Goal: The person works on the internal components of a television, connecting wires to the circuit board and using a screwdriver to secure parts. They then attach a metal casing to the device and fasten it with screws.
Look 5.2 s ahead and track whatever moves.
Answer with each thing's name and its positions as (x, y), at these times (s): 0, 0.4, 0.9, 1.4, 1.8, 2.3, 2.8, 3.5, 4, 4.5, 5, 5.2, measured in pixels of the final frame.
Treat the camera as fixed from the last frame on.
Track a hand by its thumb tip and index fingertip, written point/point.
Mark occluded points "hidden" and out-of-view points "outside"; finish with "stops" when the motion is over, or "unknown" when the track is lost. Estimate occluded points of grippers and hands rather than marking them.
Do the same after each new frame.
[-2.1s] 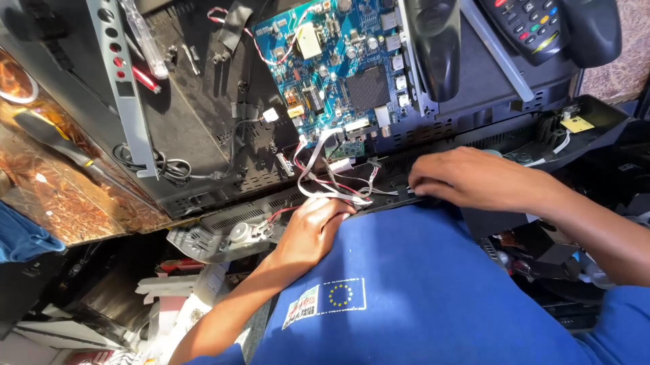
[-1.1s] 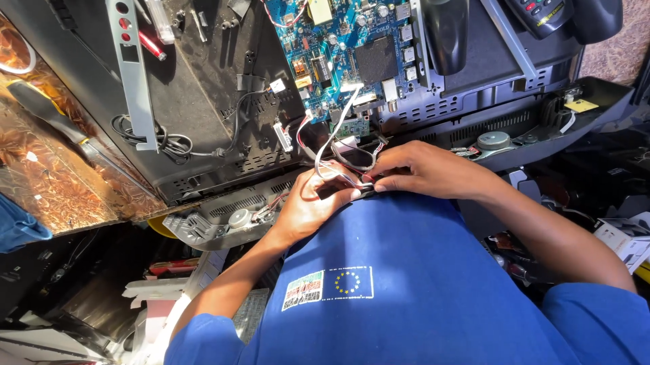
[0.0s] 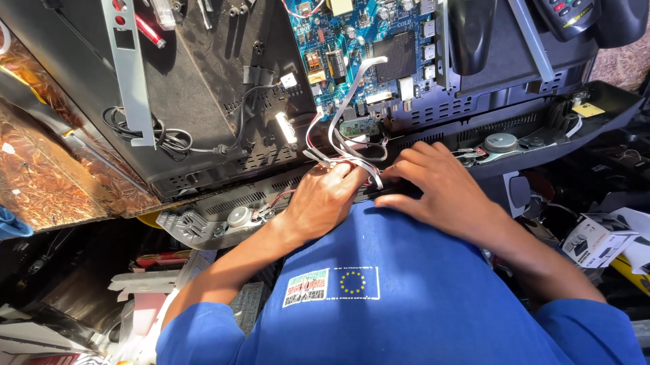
grey flat ribbon cable: (337, 120) (391, 161) (392, 170) (410, 162) (436, 152) (419, 186) (405, 192) (390, 137) (353, 88) (408, 128) (353, 187) (356, 187)
red, white and black speaker wires: (330, 159) (333, 155) (330, 159) (330, 161) (350, 148) (335, 159) (328, 157) (323, 166) (317, 176) (329, 165) (332, 180) (326, 179)
left hand: (358, 184)/(365, 177) (365, 194)/(379, 177) (376, 184)/(387, 173) (367, 192)/(369, 189) (361, 188)/(366, 179) (367, 184)/(363, 180) (367, 176)/(375, 164) (372, 193)/(372, 163) (310, 180)/(319, 168) (318, 155)/(324, 153) (325, 168)/(330, 171) (333, 192)/(321, 176)
right hand: (378, 200)/(384, 179) (414, 158)/(406, 175) (410, 159)/(392, 169) (448, 148)/(426, 150) (506, 151)/(480, 144) (472, 180)/(442, 172) (440, 196)/(420, 192) (379, 188)/(388, 183) (398, 163)/(394, 150) (405, 190)/(390, 191) (380, 172)/(392, 171) (407, 151)/(396, 150)

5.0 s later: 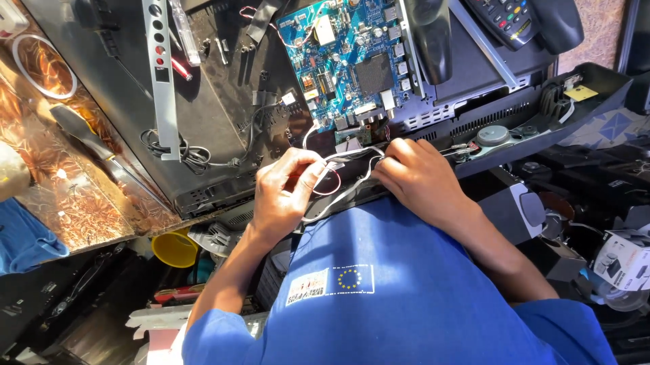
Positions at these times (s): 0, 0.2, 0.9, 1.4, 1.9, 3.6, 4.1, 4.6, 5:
grey flat ribbon cable: (350, 189) (350, 183) (429, 157) (487, 121) (412, 69) hidden hidden outside (648, 2)
long black TV speaker housing: (386, 180) (386, 180) (386, 180) (401, 173) (394, 173) (393, 173) (390, 166) (388, 168) (389, 176)
red, white and black speaker wires: (327, 174) (322, 175) (322, 186) (327, 164) (327, 161) (337, 162) stops
left hand: (320, 164)/(325, 167) (329, 187)/(318, 174) (322, 185)/(317, 189) (367, 179)/(360, 176) (401, 196)/(391, 183) (408, 196)/(386, 195) (409, 195)/(387, 194) (409, 195)/(385, 188) (379, 188)/(375, 192)
right hand: (373, 173)/(384, 172) (393, 150)/(383, 149) (463, 120)/(447, 127) (496, 122)/(443, 127) (428, 143)/(412, 149) unknown

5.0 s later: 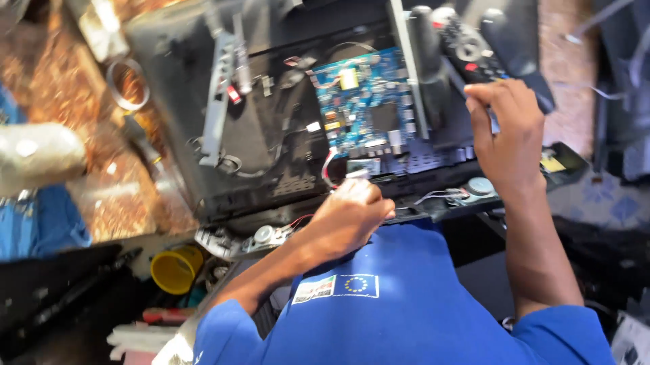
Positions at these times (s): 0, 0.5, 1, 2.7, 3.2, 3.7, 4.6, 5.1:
black and yellow screwdriver: (152, 157) (152, 157) hidden hidden (553, 142) (567, 135) (510, 104) (534, 99)
long black TV speaker housing: (391, 211) (369, 216) (369, 216) (390, 221) (387, 221) (377, 219) (358, 194) (359, 193)
left hand: (380, 212)/(376, 215) (131, 181)/(136, 182) (117, 177)/(120, 177) (541, 172)/(546, 158) (518, 173)/(526, 169) (514, 174)/(510, 179) (500, 227)/(497, 213) (503, 223)/(504, 211)
right hand: (477, 97)/(471, 95) (418, 132)/(411, 132) (581, 119)/(567, 113) unknown

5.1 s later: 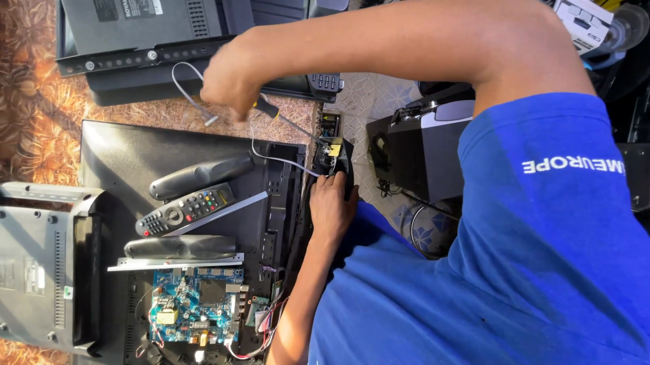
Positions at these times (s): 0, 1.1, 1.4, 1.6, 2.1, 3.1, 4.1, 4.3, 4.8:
black and yellow screwdriver: (268, 108) (256, 123) (257, 126) (250, 137) (251, 138) (225, 125) (271, 83) (289, 91) (330, 98)
long black TV speaker housing: (305, 279) (301, 271) (298, 273) (293, 273) (291, 275) (288, 274) (295, 274) stops
left hand: (356, 189)/(343, 189) (355, 189)/(338, 186) (347, 177)/(331, 184) (335, 175)/(327, 181) (302, 178)/(302, 168) (299, 174)/(300, 166) (322, 176)/(316, 162) (307, 172)/(308, 175) (291, 170)/(297, 166)
right hand: (238, 124)/(241, 100) (210, 132)/(208, 105) (223, 143)/(202, 111) (234, 126)/(211, 147) (221, 153)/(207, 118) (181, 103)/(175, 108) (229, 8)/(234, 59) (234, 79)/(240, 92) (318, 143)/(302, 137)

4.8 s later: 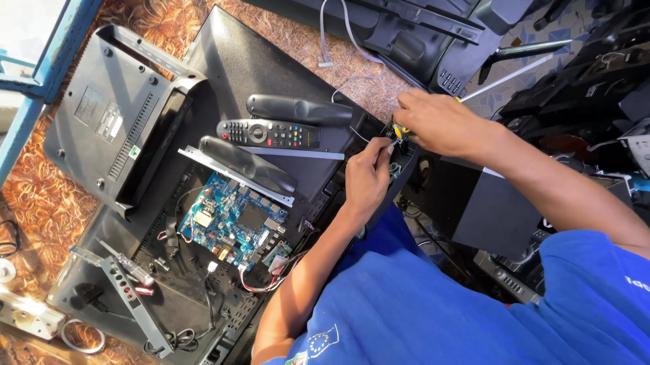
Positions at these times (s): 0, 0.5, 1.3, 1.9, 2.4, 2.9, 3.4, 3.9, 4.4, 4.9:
black and yellow screwdriver: (455, 101) (438, 89) (432, 97) (471, 117) (447, 127) (444, 128) stops
long black TV speaker housing: (333, 241) (329, 241) (331, 242) (334, 244) (336, 243) (333, 243) (324, 246) (323, 250) stops
small yellow and green circuit board: (414, 140) (414, 140) (414, 140) (414, 140) (406, 129) (407, 125) (404, 128) stops
left hand: (386, 147)/(393, 147) (414, 175)/(396, 165) (409, 180)/(403, 176) (409, 181)/(402, 176) (404, 139)/(400, 140) (404, 136)/(397, 136) (396, 141)/(393, 139) (394, 135)/(394, 138) (392, 139)/(391, 143) (405, 141)/(395, 136)
right hand: (416, 136)/(405, 123) (414, 135)/(402, 131) (419, 140)/(402, 138) (428, 118)/(435, 104) (423, 132)/(420, 126) (422, 131)/(421, 124) (422, 130)/(421, 122) (421, 133)/(419, 126) stops

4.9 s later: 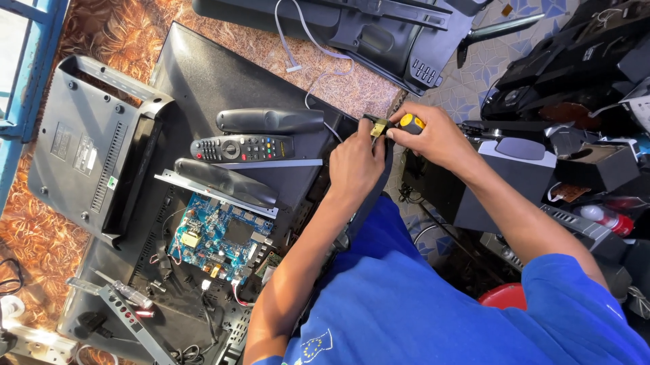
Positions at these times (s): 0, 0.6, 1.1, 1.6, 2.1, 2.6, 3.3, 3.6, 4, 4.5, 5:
grey flat ribbon cable: (325, 52) (325, 52) (327, 54) (322, 53) (292, 83) (299, 72) stops
black and yellow screwdriver: (415, 128) (414, 128) (416, 133) (416, 132) (420, 144) (439, 142) (328, 61) (312, 78) (276, 133) stops
long black TV speaker housing: (319, 253) (318, 256) (320, 258) (324, 261) (324, 263) (334, 252) (334, 252) (334, 254) (339, 253) (336, 263) (332, 273)
small yellow and green circuit board: (378, 129) (379, 124) (367, 135) (362, 89) (355, 77) (348, 66) stops
short black cable with connector: hidden hidden hidden hidden hidden hidden (285, 280) (285, 280) (285, 280) (272, 269) (235, 287)
left hand: (383, 139)/(372, 136) (381, 136)/(377, 139) (363, 133)/(361, 134) (345, 87)/(345, 94) (230, 59)/(226, 66) (211, 280)/(221, 269) outside (298, 344)/(286, 339) (303, 334)/(296, 326) (296, 344)/(295, 336) (284, 355)/(284, 347)
right hand: (392, 134)/(388, 125) (391, 133)/(388, 124) (391, 137)/(388, 127) (387, 137)/(389, 130) (385, 141)/(388, 131) (397, 143)/(396, 132) (296, 74)/(293, 58) (281, 78)/(272, 65) (301, 240)/(301, 244) (294, 267)/(294, 265) (230, 260)/(226, 264)

